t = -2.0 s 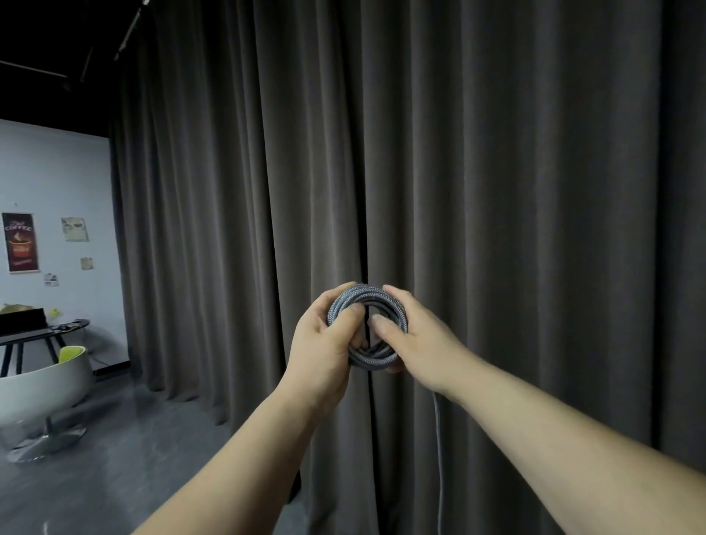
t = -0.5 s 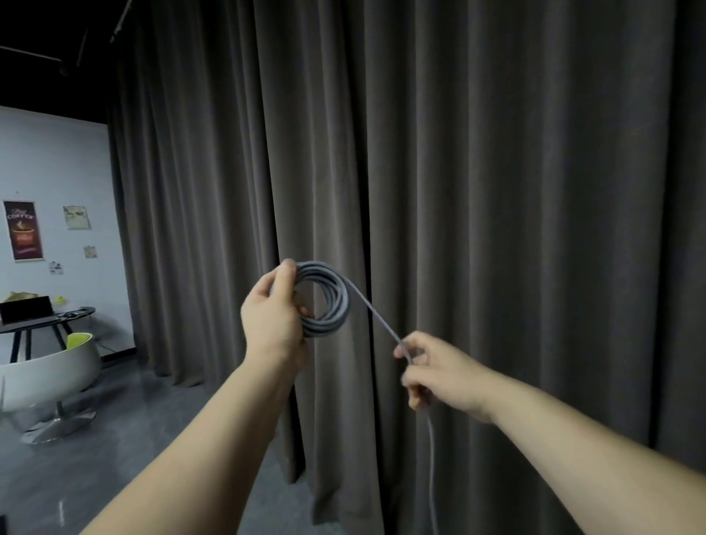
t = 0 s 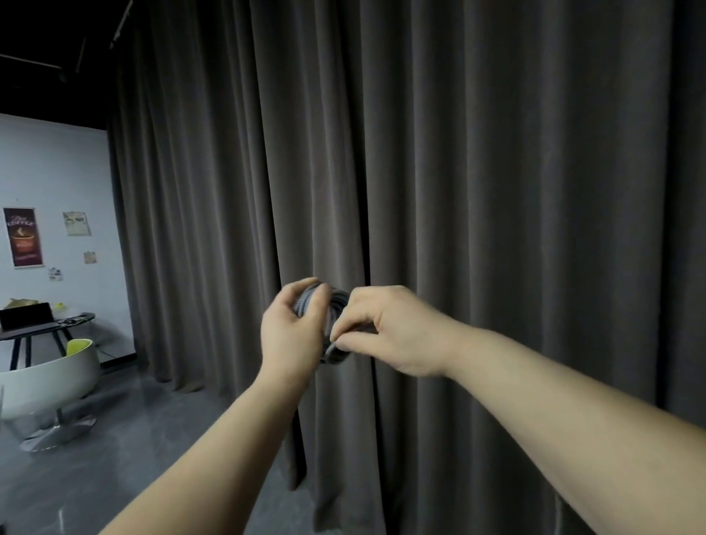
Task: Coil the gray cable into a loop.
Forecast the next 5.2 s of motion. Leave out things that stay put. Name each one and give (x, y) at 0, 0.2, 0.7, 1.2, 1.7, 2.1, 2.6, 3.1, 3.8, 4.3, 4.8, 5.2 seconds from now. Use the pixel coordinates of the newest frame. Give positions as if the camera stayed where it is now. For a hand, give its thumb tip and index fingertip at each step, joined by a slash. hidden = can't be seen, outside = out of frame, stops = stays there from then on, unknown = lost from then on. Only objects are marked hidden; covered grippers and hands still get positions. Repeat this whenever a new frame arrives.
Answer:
gray braided cable: (329, 320) (362, 334) (371, 345) (367, 320) (366, 315) (296, 297) (343, 331) (360, 344) (361, 318) (371, 307) (309, 295) (329, 317)
left hand: (320, 286)/(321, 281) (326, 283)/(355, 291) (364, 317)/(361, 300) (359, 289)/(358, 277) (366, 292)/(365, 275) (275, 274)/(280, 268) (326, 291)/(335, 294) (369, 315)/(359, 295) (358, 294)/(352, 275) (375, 284)/(373, 270) (291, 285)/(296, 271) (325, 300)/(317, 282)
right hand: (331, 342)/(324, 339) (336, 324)/(377, 312) (388, 324)/(387, 320) (350, 372)/(366, 269) (349, 365)/(370, 254) (413, 342)/(411, 344) (329, 330)/(339, 322) (372, 339)/(390, 333) (366, 314)/(370, 272) (358, 360)/(369, 267) (410, 379)/(399, 344) (340, 330)/(326, 328)

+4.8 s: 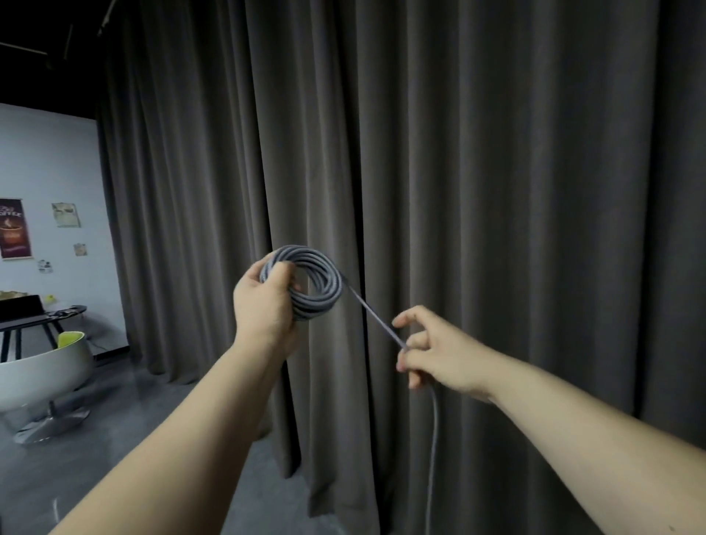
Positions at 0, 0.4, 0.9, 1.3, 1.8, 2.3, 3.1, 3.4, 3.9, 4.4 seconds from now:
gray braided cable: (306, 282) (325, 303) (358, 329) (365, 330) (363, 303) (361, 301) (320, 306) (339, 316) (348, 322) (368, 326)
left hand: (288, 273)/(293, 259) (321, 288)/(313, 270) (367, 292)/(353, 282) (359, 292)/(363, 284) (361, 273)/(363, 264) (359, 275)/(362, 267) (305, 270)/(304, 268) (331, 275)/(335, 279) (335, 273)/(348, 286) (369, 302)/(362, 283)
right hand: (402, 362)/(391, 329) (336, 314)/(323, 313) (347, 312)/(376, 307) (377, 285)/(383, 281) (376, 280)/(365, 255) (377, 275)/(362, 260) (362, 340)/(337, 341) (328, 321)/(345, 310) (352, 321)/(375, 320) (369, 283)/(384, 283)

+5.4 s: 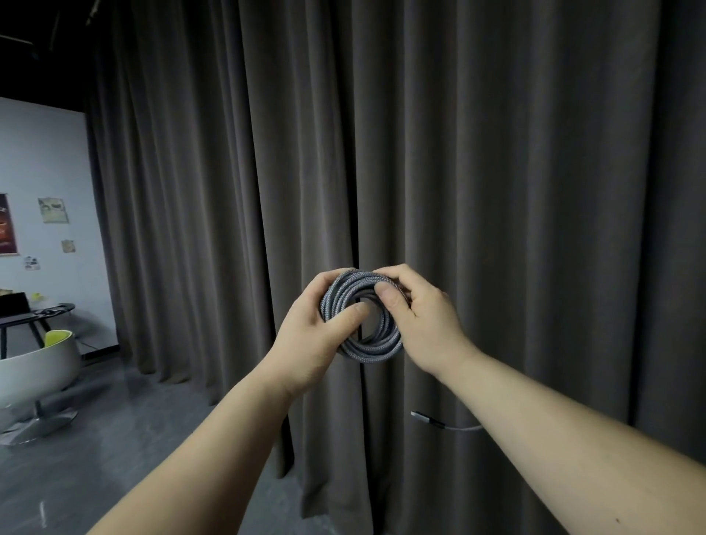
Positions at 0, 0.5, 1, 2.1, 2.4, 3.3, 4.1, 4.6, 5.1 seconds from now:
gray braided cable: (365, 315) (358, 314) (354, 308) (356, 326) (357, 337) (363, 306) (362, 328) (350, 324) (349, 333)
left hand: (370, 305)/(362, 276) (348, 284)/(354, 259) (343, 288)/(347, 261) (367, 320)/(353, 280) (343, 337)/(356, 289) (348, 314)/(349, 306) (362, 315)/(355, 299) (331, 313)/(336, 310) (329, 317)/(333, 315)
right hand: (378, 283)/(371, 279) (374, 286)/(356, 256) (372, 285)/(368, 273) (343, 317)/(383, 313) (366, 310)/(372, 312) (358, 293)/(368, 306) (371, 305)/(363, 294) (357, 331)/(366, 306) (414, 275)/(417, 278)

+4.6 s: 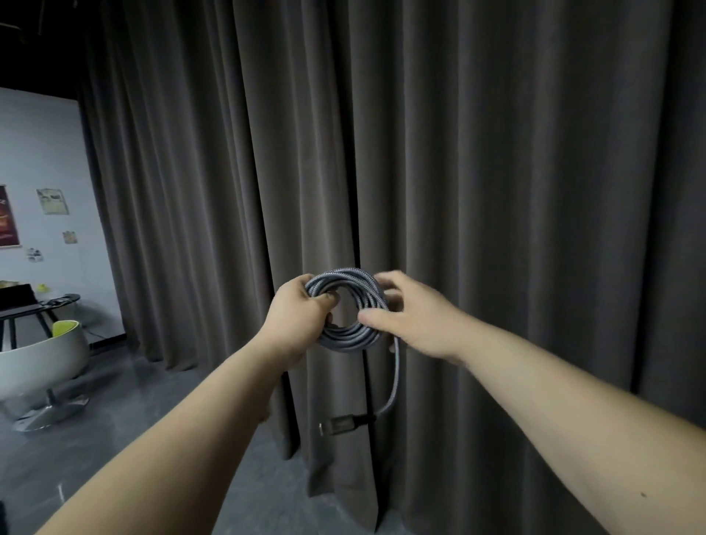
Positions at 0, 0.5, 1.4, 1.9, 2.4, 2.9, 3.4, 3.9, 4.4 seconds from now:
gray braided cable: (349, 309) (347, 317) (375, 331) (372, 316) (362, 308) (365, 309) (339, 296) (317, 295) (340, 322)
left hand: (329, 297)/(334, 294) (326, 302)/(330, 299) (353, 310)/(356, 307) (346, 299)/(354, 295) (339, 293)/(343, 287) (343, 295)/(351, 287) (316, 281)/(317, 272) (294, 282)/(293, 255) (312, 307)/(319, 295)
right hand: (355, 315)/(364, 290) (413, 257)/(416, 260) (394, 274)/(392, 282) (380, 291)/(363, 280) (366, 323)/(361, 285) (353, 317)/(365, 288) (364, 325)/(371, 299) (396, 346)/(385, 346) (363, 282)/(380, 303)

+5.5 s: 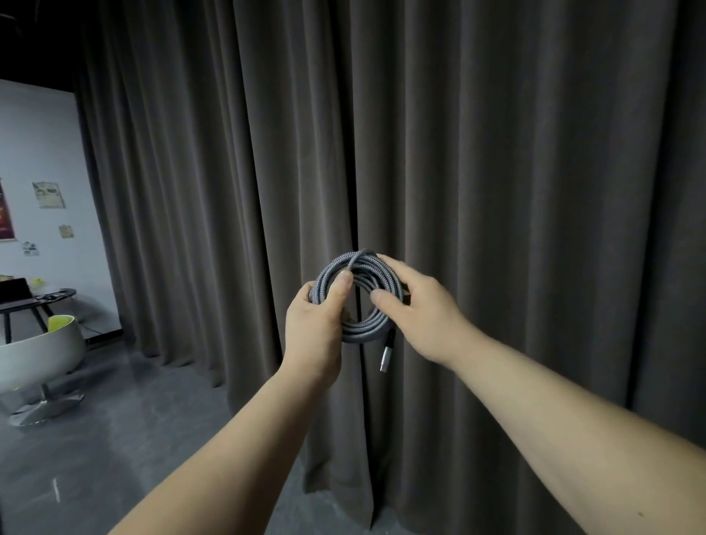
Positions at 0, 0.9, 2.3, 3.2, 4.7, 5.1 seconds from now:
gray braided cable: (356, 296) (361, 311) (386, 322) (367, 298) (370, 308) (365, 303)
left hand: (350, 272)/(341, 287) (324, 268)/(340, 284) (377, 316)/(365, 315) (351, 296)/(356, 295) (366, 303)/(357, 304) (360, 289)/(360, 300)
right hand: (372, 291)/(368, 252) (366, 303)/(373, 275) (393, 302)/(378, 286) (412, 257)/(400, 270) (390, 306)/(376, 288) (403, 273)/(388, 267)

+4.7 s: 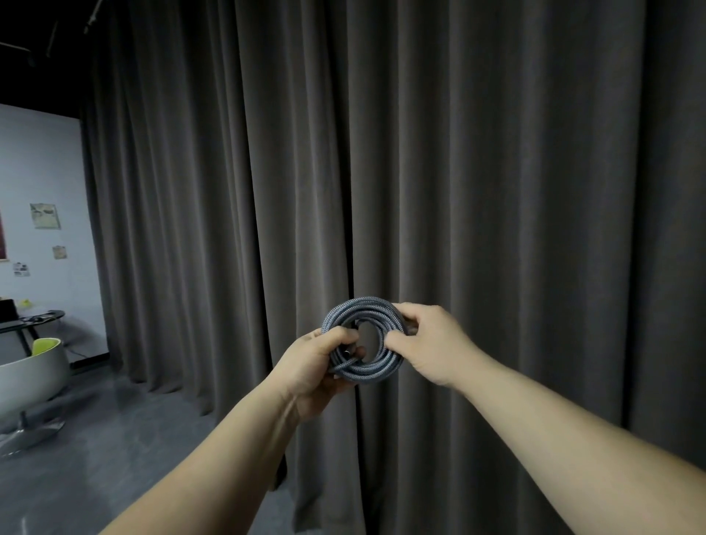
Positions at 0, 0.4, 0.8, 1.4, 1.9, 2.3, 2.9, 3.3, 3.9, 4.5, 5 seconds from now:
gray braided cable: (364, 339) (360, 334) (368, 341) (378, 360) (369, 351) (352, 325) (357, 329) (380, 356) (378, 339) (368, 345) (366, 346)
left hand: (360, 334)/(352, 335) (354, 321)/(355, 331) (354, 317)/(368, 331) (372, 354)/(380, 340) (366, 341)/(374, 326) (350, 318)/(364, 311) (351, 326)/(364, 320) (376, 343)/(387, 325) (369, 328)/(372, 314) (363, 329)/(366, 317) (362, 330)/(374, 311)
right hand: (384, 337)/(370, 319) (397, 304)/(382, 298) (395, 307)/(390, 311) (402, 312)/(397, 311) (414, 315)/(412, 319) (414, 318)/(401, 297) (416, 297)/(407, 286) (418, 291)/(403, 272) (415, 296)/(419, 289) (399, 313)/(392, 306) (395, 316)/(385, 308)

